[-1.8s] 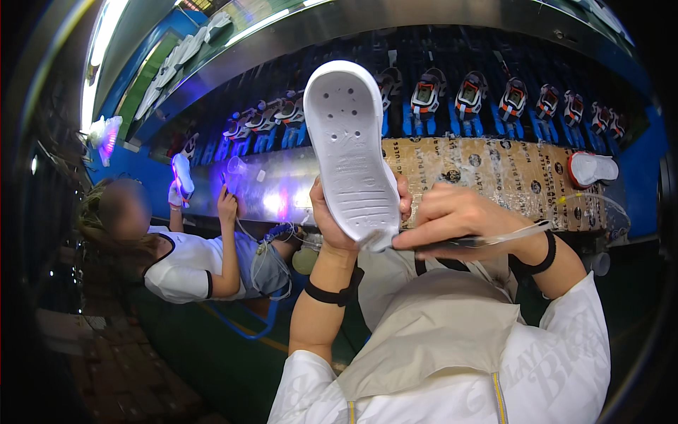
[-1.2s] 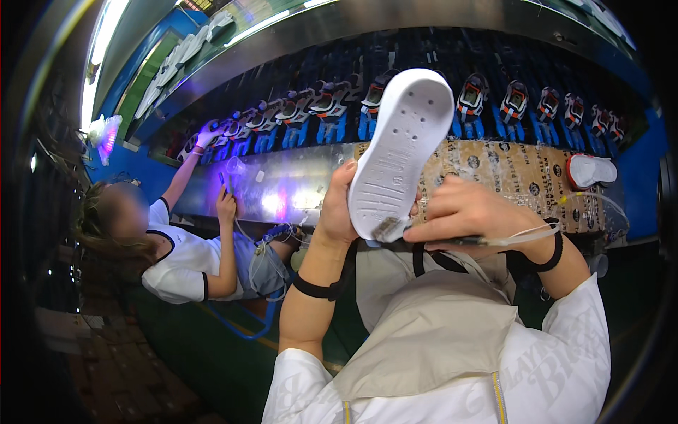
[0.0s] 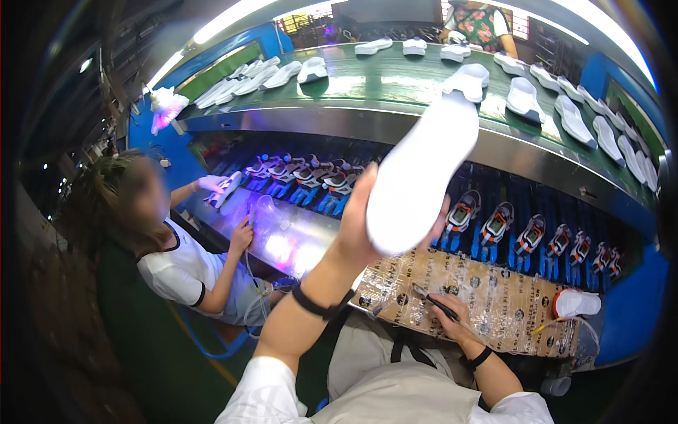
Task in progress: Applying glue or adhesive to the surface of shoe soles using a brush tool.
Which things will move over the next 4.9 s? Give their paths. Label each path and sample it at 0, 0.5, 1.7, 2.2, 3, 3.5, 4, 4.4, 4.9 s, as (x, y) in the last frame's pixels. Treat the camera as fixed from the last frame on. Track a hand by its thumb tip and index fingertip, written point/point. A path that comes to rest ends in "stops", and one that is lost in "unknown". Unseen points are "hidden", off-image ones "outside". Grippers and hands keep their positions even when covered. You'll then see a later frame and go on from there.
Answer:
black glue brush with feed tube: (435, 303) (432, 302) (427, 305) (429, 301) (514, 324) (548, 290) (530, 263) (489, 230) (487, 221)
white shoe sole: (422, 175) (426, 76) stops
white shoe sole: (312, 70) (312, 70) hidden (305, 75) (297, 116) (311, 227) (438, 295) (459, 268) (457, 267)
left hand: (374, 161)/(439, 170) (408, 111)/(387, 93) (376, 78)/(361, 67) (305, 85)/(295, 76) (300, 118)/(284, 131) (243, 181)/(259, 177) (376, 257)/(443, 247) (407, 234)/(445, 222) (403, 232)/(440, 223)
right hand: (434, 309)/(432, 297) (431, 306)/(429, 295) (423, 310)/(425, 293) (419, 306)/(417, 294) (506, 334)/(506, 313) (550, 295)/(543, 286) (533, 269)/(520, 258) (482, 235)/(473, 221) (480, 234)/(469, 212)

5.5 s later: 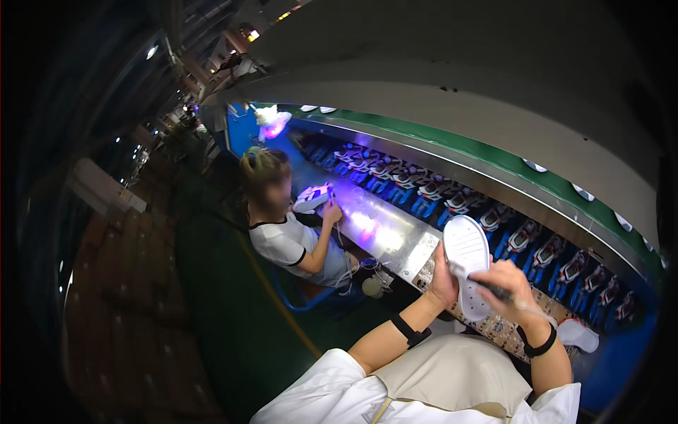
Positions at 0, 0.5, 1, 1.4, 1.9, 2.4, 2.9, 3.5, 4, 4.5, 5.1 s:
black glue brush with feed tube: (492, 287) (478, 293) (479, 310) (490, 297) (498, 299) (503, 286) (515, 291) (484, 281) (503, 255) (471, 286) (460, 304)
white shoe sole: (468, 265) (436, 239) (449, 232) (494, 237) (490, 260) (470, 257) (437, 283) (478, 266) (475, 270) (464, 259) (454, 243)
left hand: (439, 238)/(478, 235) (405, 217)/(458, 219) (410, 194)/(473, 209) (485, 185)/(518, 214) (510, 222)/(507, 251) (483, 215)/(494, 243) (418, 260)/(443, 280) (457, 266)/(481, 266) (455, 264)/(487, 267) (447, 259)/(475, 255) (437, 244)/(469, 241)
right hand: (480, 291)/(476, 279) (467, 301)/(461, 285) (474, 325)/(463, 307) (484, 305)/(473, 293) (493, 306)/(484, 293) (500, 296)/(491, 281) (511, 294)/(508, 287) (479, 283)/(483, 274) (499, 252)/(504, 238) (461, 290)/(457, 275) (452, 312)/(444, 300)

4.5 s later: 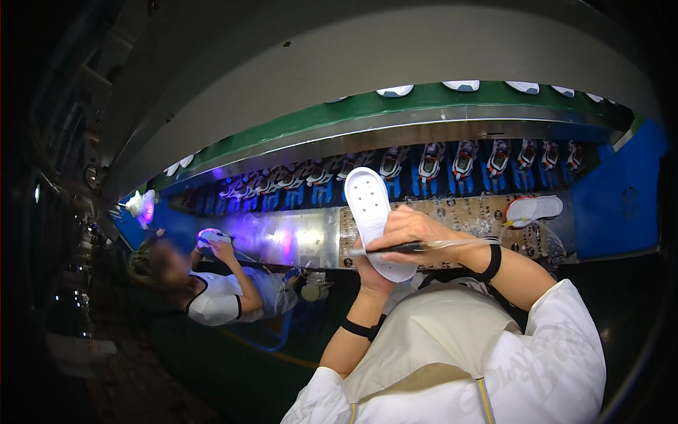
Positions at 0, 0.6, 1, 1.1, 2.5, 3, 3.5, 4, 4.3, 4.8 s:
black glue brush with feed tube: (394, 248) (394, 273) (394, 276) (396, 278) (387, 273) (435, 228) (426, 240) (430, 225) (415, 216) (421, 207)
white shoe sole: (377, 224) (351, 218) (331, 220) (323, 215) (342, 200) (356, 224) hidden hidden hidden (282, 114)
left hand: (359, 234)/(385, 213) (338, 228)/(366, 206) (312, 229)/(349, 207) (299, 229)/(348, 203) (322, 210)/(357, 190) (329, 225)/(363, 213) (289, 160)/(306, 153) (236, 132)/(237, 129) (223, 150)/(219, 149) (308, 238)/(323, 223)
right hand: (388, 258)/(372, 248) (392, 284)/(374, 280) (392, 286)/(370, 278) (395, 291)/(372, 285) (387, 289)/(370, 276) (436, 242)/(426, 226) (430, 249)/(422, 234) (428, 233)/(424, 219) (412, 223)/(409, 210) (418, 208)/(414, 203)

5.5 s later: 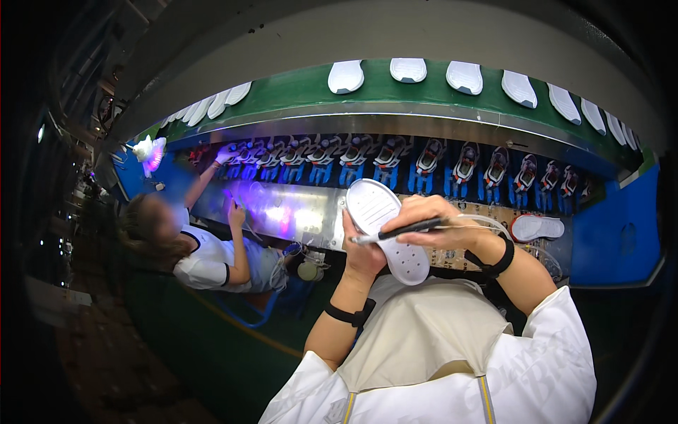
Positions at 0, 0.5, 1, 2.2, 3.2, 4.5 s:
black glue brush with feed tube: (400, 230) (402, 257) (404, 257) (425, 251) (418, 216) (393, 179)
white shoe sole: (387, 231) (364, 220) (342, 205) (402, 183) (341, 210) (379, 209)
left hand: (341, 208)/(381, 191) (319, 202)/(368, 183) (289, 188)/(356, 173) (407, 128)/(428, 153) (298, 196)/(333, 183) (354, 214)/(388, 201)
right hand: (402, 244)/(388, 232) (396, 265)/(382, 258) (400, 267)/(385, 255) (426, 257)/(408, 250) (417, 226)/(408, 216) (384, 182)/(381, 166)

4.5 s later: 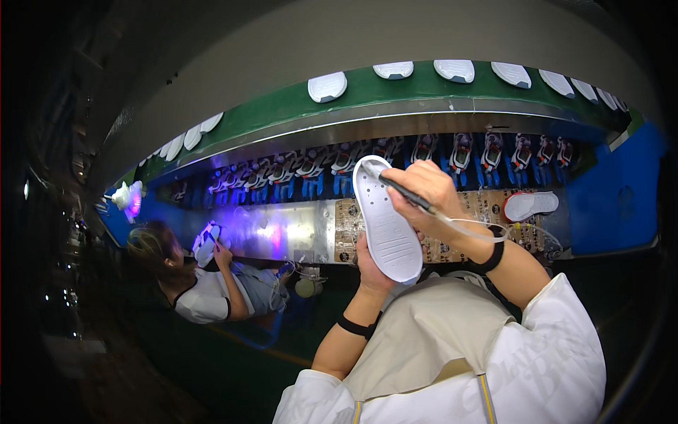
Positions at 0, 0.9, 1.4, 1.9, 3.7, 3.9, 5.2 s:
black glue brush with feed tube: (400, 190) (391, 239) (400, 262) (409, 254) (426, 219) (431, 212) (410, 205)
white shoe sole: (386, 220) (365, 206) (350, 195) (336, 178) hidden hidden (292, 102)
left hand: (360, 230)/(394, 210) (348, 219)/(375, 195) (331, 207)/(366, 183) (304, 195)/(364, 171) (250, 125)/(260, 123) (210, 135)/(202, 135) (315, 227)/(361, 213)
right hand: (390, 195)/(386, 179) (388, 248)/(371, 239) (395, 273)/(372, 267) (403, 269)/(384, 257) (419, 234)/(410, 219) (427, 222)/(421, 207) (411, 203)/(402, 200)

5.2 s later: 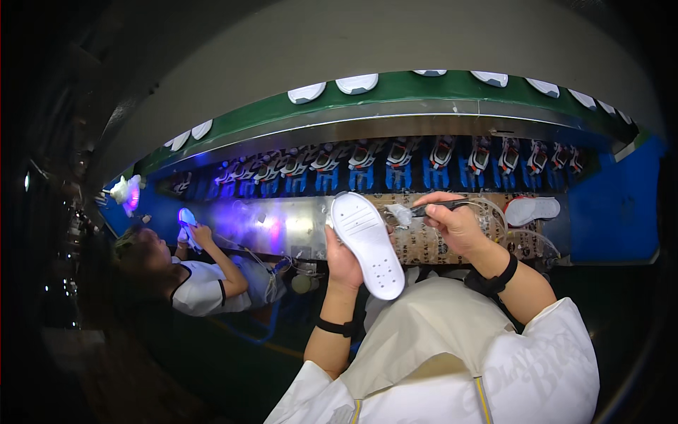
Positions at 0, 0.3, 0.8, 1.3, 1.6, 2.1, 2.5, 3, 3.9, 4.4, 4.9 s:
black glue brush with feed tube: (427, 209) (398, 202) (403, 192) (388, 245) (389, 245) (385, 273) (385, 256) (387, 274) (383, 256) (368, 251) (383, 221)
white shoe sole: (368, 244) (389, 234) (388, 232) (376, 232) (362, 223) (330, 209) (314, 204) (322, 191) (359, 194) (340, 206) (309, 233)
left hand: (323, 227)/(372, 213) (343, 215)/(379, 194) (341, 215)/(375, 193) (331, 218)/(364, 193) (316, 212)/(348, 186) (287, 193)/(340, 173) (266, 188)/(314, 159) (256, 167)/(347, 153) (347, 139)/(380, 159) (328, 158)/(360, 175) (273, 230)/(304, 216)
right hand: (429, 207)/(418, 203) (391, 210)/(385, 201) (396, 208)/(390, 191) (388, 247)/(374, 237) (389, 249)/(374, 238) (382, 279)/(365, 271) (385, 274)/(365, 265) (388, 283)/(364, 273) (383, 268)/(359, 260) (372, 259)/(350, 255) (382, 231)/(370, 223)

